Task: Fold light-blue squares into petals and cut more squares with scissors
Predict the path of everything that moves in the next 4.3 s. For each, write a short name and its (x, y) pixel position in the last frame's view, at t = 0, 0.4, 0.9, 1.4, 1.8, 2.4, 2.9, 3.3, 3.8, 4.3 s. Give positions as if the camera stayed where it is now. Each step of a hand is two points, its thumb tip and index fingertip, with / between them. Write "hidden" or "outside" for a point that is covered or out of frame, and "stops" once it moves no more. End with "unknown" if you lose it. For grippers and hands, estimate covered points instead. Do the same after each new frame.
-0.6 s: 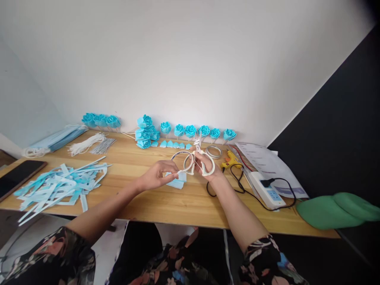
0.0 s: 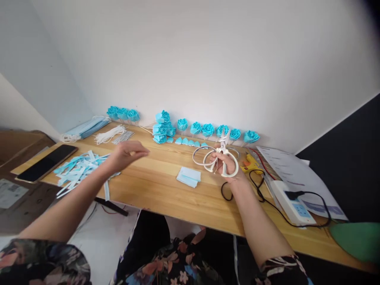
white-handled scissors: (223, 154) (221, 153) (223, 152) (220, 152) (205, 162) (205, 163) stops
folded light-blue square: (224, 140) (221, 140) (224, 140) (191, 136) (187, 135) (198, 147) (199, 146) (197, 147) (197, 146) (198, 144)
left hand: (148, 155)/(149, 156) (110, 149)/(112, 141) (199, 164)/(208, 159) (189, 141)/(189, 144) (186, 139)/(186, 144) (196, 150)/(194, 153) (196, 150)/(195, 153) (195, 149)/(195, 153) (195, 148)/(194, 149) (195, 148)/(192, 147)
right hand: (215, 154)/(211, 150) (212, 155)/(212, 147) (214, 152)/(214, 145) (221, 149)/(208, 150) (214, 160)/(195, 163) (211, 161)/(193, 162) (209, 160)/(194, 161) (206, 161)/(193, 163) (204, 162)/(192, 162) (200, 166)/(191, 159)

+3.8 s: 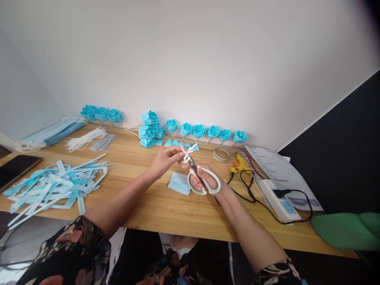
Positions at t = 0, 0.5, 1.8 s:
folded light-blue square: (189, 150) (190, 149) (174, 138)
left hand: (187, 153)/(185, 154) (187, 153)/(184, 152) (171, 140)/(173, 147)
right hand: (197, 169)/(184, 168) (193, 173)/(183, 165) (195, 182)/(183, 176)

